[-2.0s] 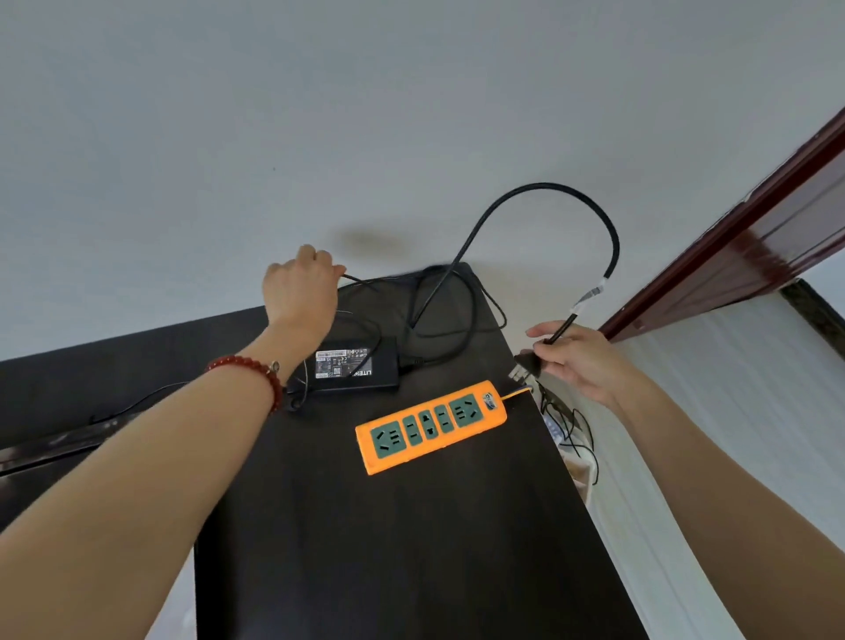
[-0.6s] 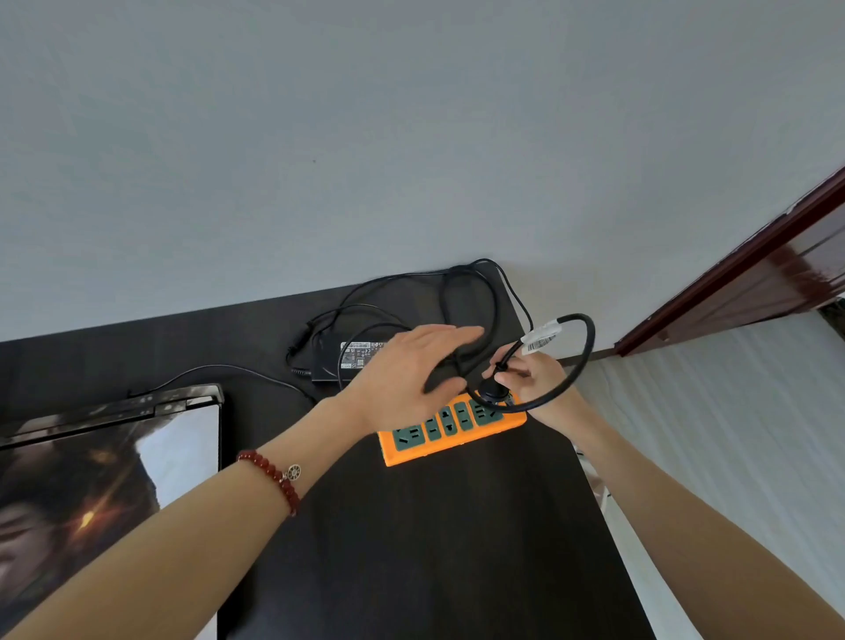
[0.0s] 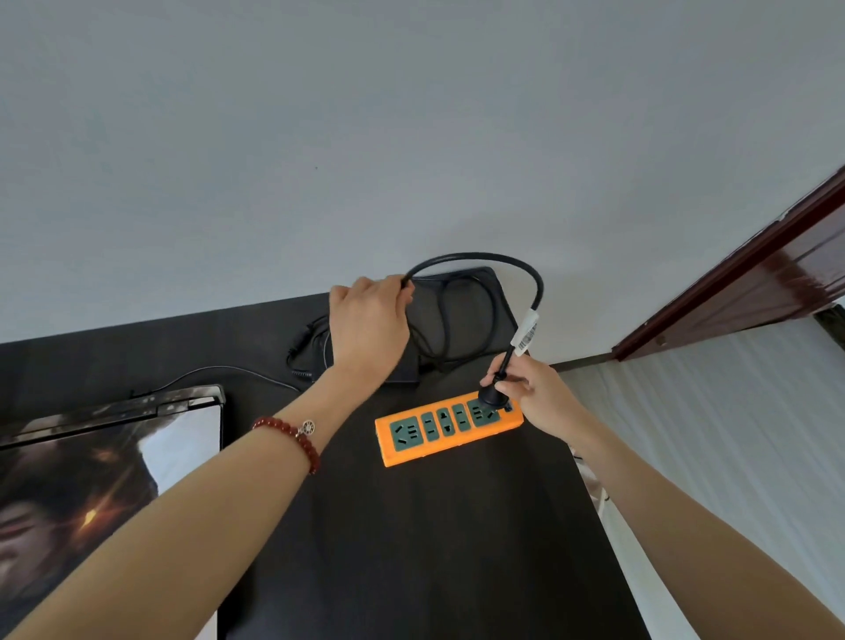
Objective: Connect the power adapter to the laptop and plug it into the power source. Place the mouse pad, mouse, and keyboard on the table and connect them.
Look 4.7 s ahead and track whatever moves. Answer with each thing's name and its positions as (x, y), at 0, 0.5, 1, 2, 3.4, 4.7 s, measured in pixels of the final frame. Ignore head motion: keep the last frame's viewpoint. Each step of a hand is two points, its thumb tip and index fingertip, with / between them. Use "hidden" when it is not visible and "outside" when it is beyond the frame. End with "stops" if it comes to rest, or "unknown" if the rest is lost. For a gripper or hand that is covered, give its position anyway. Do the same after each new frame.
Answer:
black power cord with plug: (494, 395) (488, 400) (493, 417) (482, 395) hidden hidden
left hand: (396, 283)/(400, 288) (372, 298)/(371, 310) (367, 316)/(368, 319) (377, 338)/(378, 336) unknown
right hand: (499, 382)/(490, 378) (490, 388)/(483, 382) (484, 425)/(482, 416) (488, 400)/(480, 393) unknown

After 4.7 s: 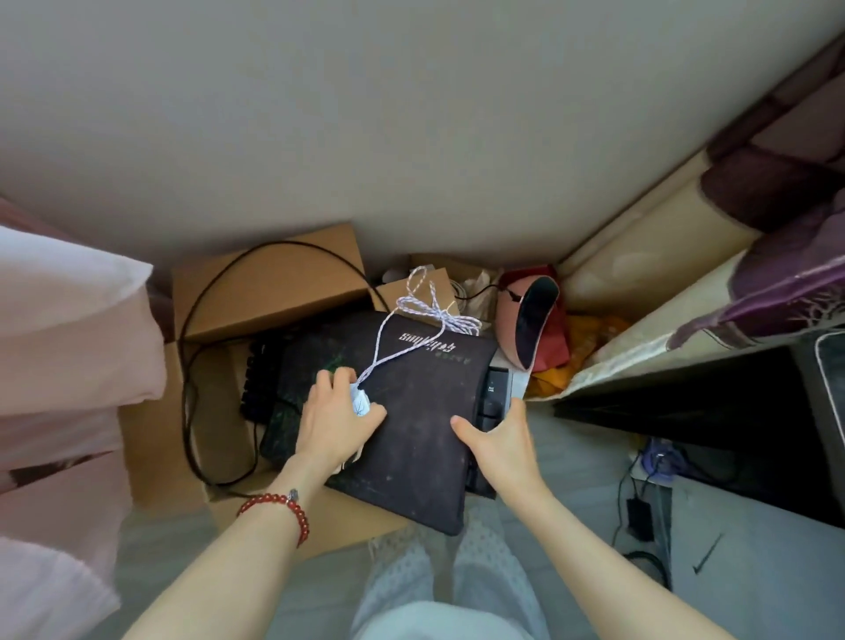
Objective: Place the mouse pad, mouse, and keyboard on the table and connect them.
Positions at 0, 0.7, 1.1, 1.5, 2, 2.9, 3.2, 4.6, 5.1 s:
white wired mouse: (346, 420) (375, 451) (309, 479) (204, 586) hidden hidden hidden outside outside
black and green mouse pad: (389, 416) (433, 414) (420, 416) (619, 563) hidden hidden hidden outside outside
black keyboard: (383, 402) (418, 407) (509, 358) (830, 339) hidden hidden hidden outside outside
white braided mouse cable: (429, 311) (444, 295) (375, 258) (428, 74) hidden hidden hidden outside outside
left hand: (376, 402)/(354, 381) (381, 361)/(386, 387) (302, 344)/(316, 383) (199, 200)/(210, 324) unknown
right hand: (451, 413)/(487, 399) (502, 400)/(529, 376) (479, 385)/(524, 349) outside unknown

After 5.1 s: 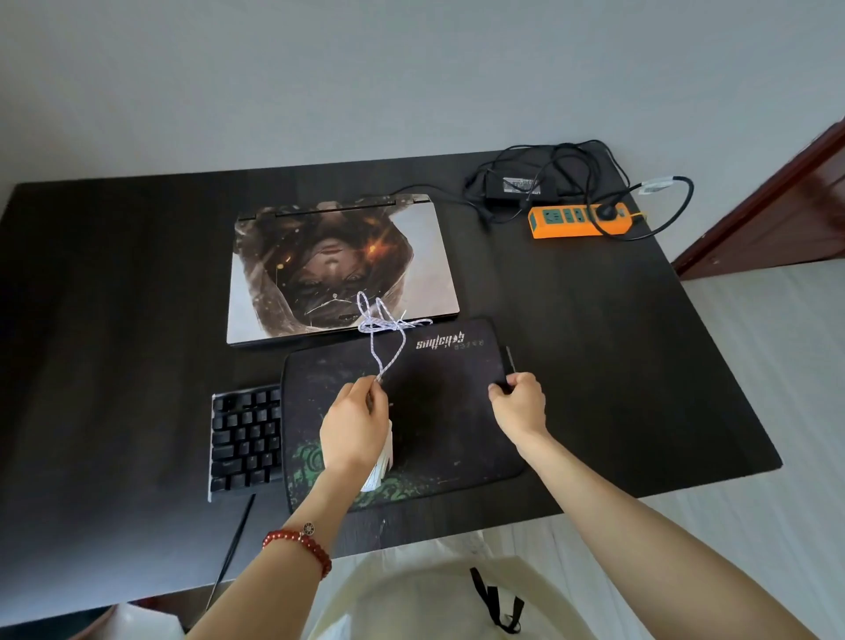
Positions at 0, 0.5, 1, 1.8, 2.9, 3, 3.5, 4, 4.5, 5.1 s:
white wired mouse: (378, 458) (471, 402) (502, 357) (546, 357) (637, 376) (638, 386) stops
black and green mouse pad: (407, 412) (567, 381) (599, 386) (614, 384) stops
white braided mouse cable: (382, 321) (519, 287) (526, 270) (533, 272) (584, 249) (598, 242) (568, 248) (562, 271) (560, 278) (558, 278)
left hand: (371, 384)/(378, 400) (476, 324)/(478, 347) (493, 290)/(508, 297) (527, 309)/(545, 312) (539, 272)/(542, 271) (524, 276)/(535, 273) (493, 294)/(516, 282) (425, 270)/(418, 251) (426, 268)/(412, 250) (425, 267)/(412, 248)
right hand: (494, 384)/(506, 379) (670, 331)/(669, 315) (707, 354)/(702, 339) (562, 368)/(566, 309) (618, 307)/(627, 280) (615, 263)/(603, 248) (508, 242)/(503, 254) (470, 247)/(472, 244) (458, 253)/(452, 250) (459, 255)/(449, 250)

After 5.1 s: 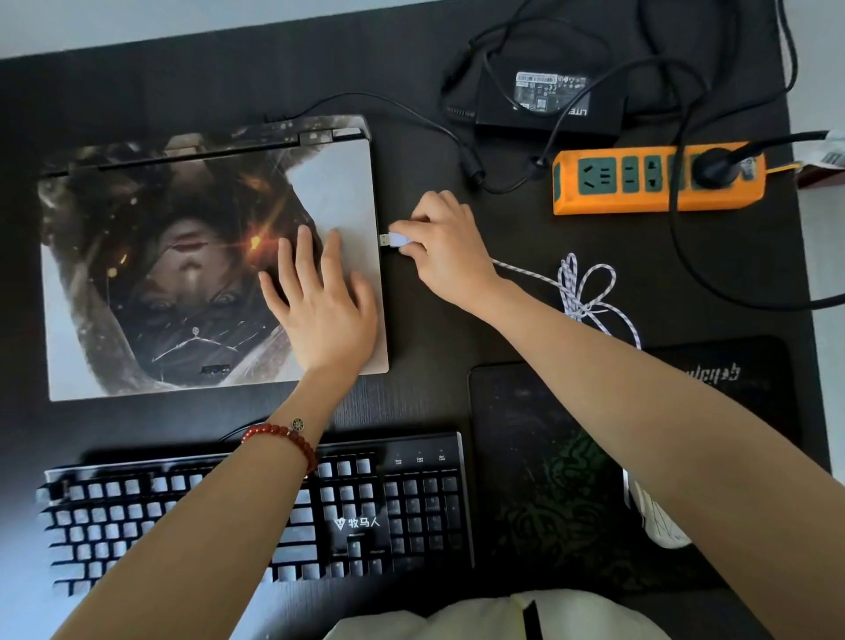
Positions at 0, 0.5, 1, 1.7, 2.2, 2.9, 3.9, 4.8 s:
black keyboard: (257, 515) (257, 515) (257, 515) (257, 515) (257, 515) (257, 515) (257, 515) (236, 550)
white braided mouse cable: (578, 301) (580, 299) (577, 302) (578, 305) (576, 306) (572, 299) (568, 307) (512, 360)
left hand: (346, 277)/(327, 236) (346, 276)/(329, 236) (347, 276)/(329, 236) (346, 277)/(328, 237) (347, 277)/(329, 238) (347, 277)/(328, 238) (351, 284)/(332, 236) (97, 618)/(86, 615)
right hand: (413, 243)/(399, 229) (411, 245)/(401, 233) (411, 247)/(398, 235) (414, 242)/(394, 228) (418, 236)/(401, 229) (410, 244)/(393, 228) (397, 257)/(385, 192) (151, 604)/(122, 527)

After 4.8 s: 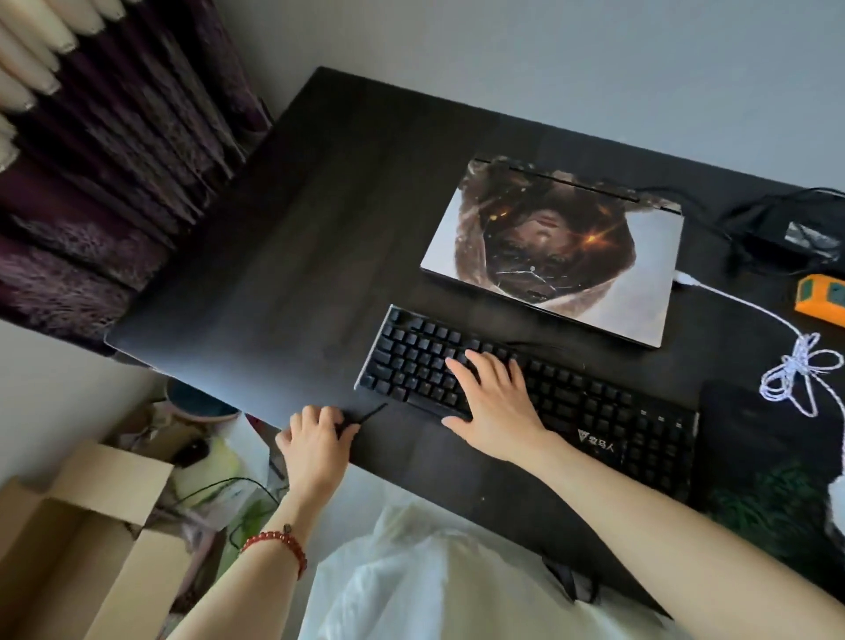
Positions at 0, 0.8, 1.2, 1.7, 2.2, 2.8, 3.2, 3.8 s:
black keyboard: (528, 402) (528, 411) (518, 435) stops
black keyboard USB cable: (354, 420) (339, 315) (363, 267) (346, 228) outside outside outside outside
left hand: (352, 422)/(337, 418) (326, 314)/(318, 319) (351, 272)/(342, 277) (278, 254)/(275, 261) outside outside outside outside
right hand: (442, 413)/(450, 353) (395, 364)/(417, 314) (384, 335)/(388, 306) (448, 198)/(445, 202) outside outside outside outside

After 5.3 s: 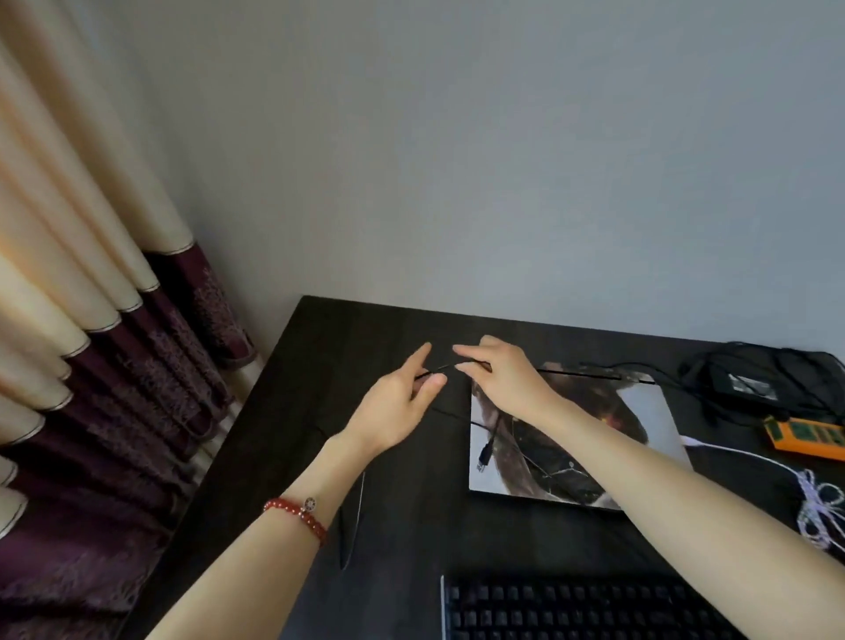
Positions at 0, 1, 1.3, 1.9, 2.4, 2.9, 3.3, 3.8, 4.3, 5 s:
black keyboard USB cable: (442, 369) (412, 464) (432, 462) (442, 431) (442, 427) (453, 422) (459, 428) stops
left hand: (438, 376)/(433, 351) (377, 462)/(385, 456) (414, 453)/(416, 454) (422, 431)/(430, 427) (424, 430)/(438, 414) (451, 427)/(452, 418) (453, 432)/(456, 421) (453, 434)/(458, 421) (456, 437)/(459, 423) (460, 432)/(461, 424)
right hand: (459, 360)/(451, 342) (465, 497)/(462, 484) (454, 468)/(449, 447) (462, 431)/(462, 423) (492, 412)/(494, 396) stops

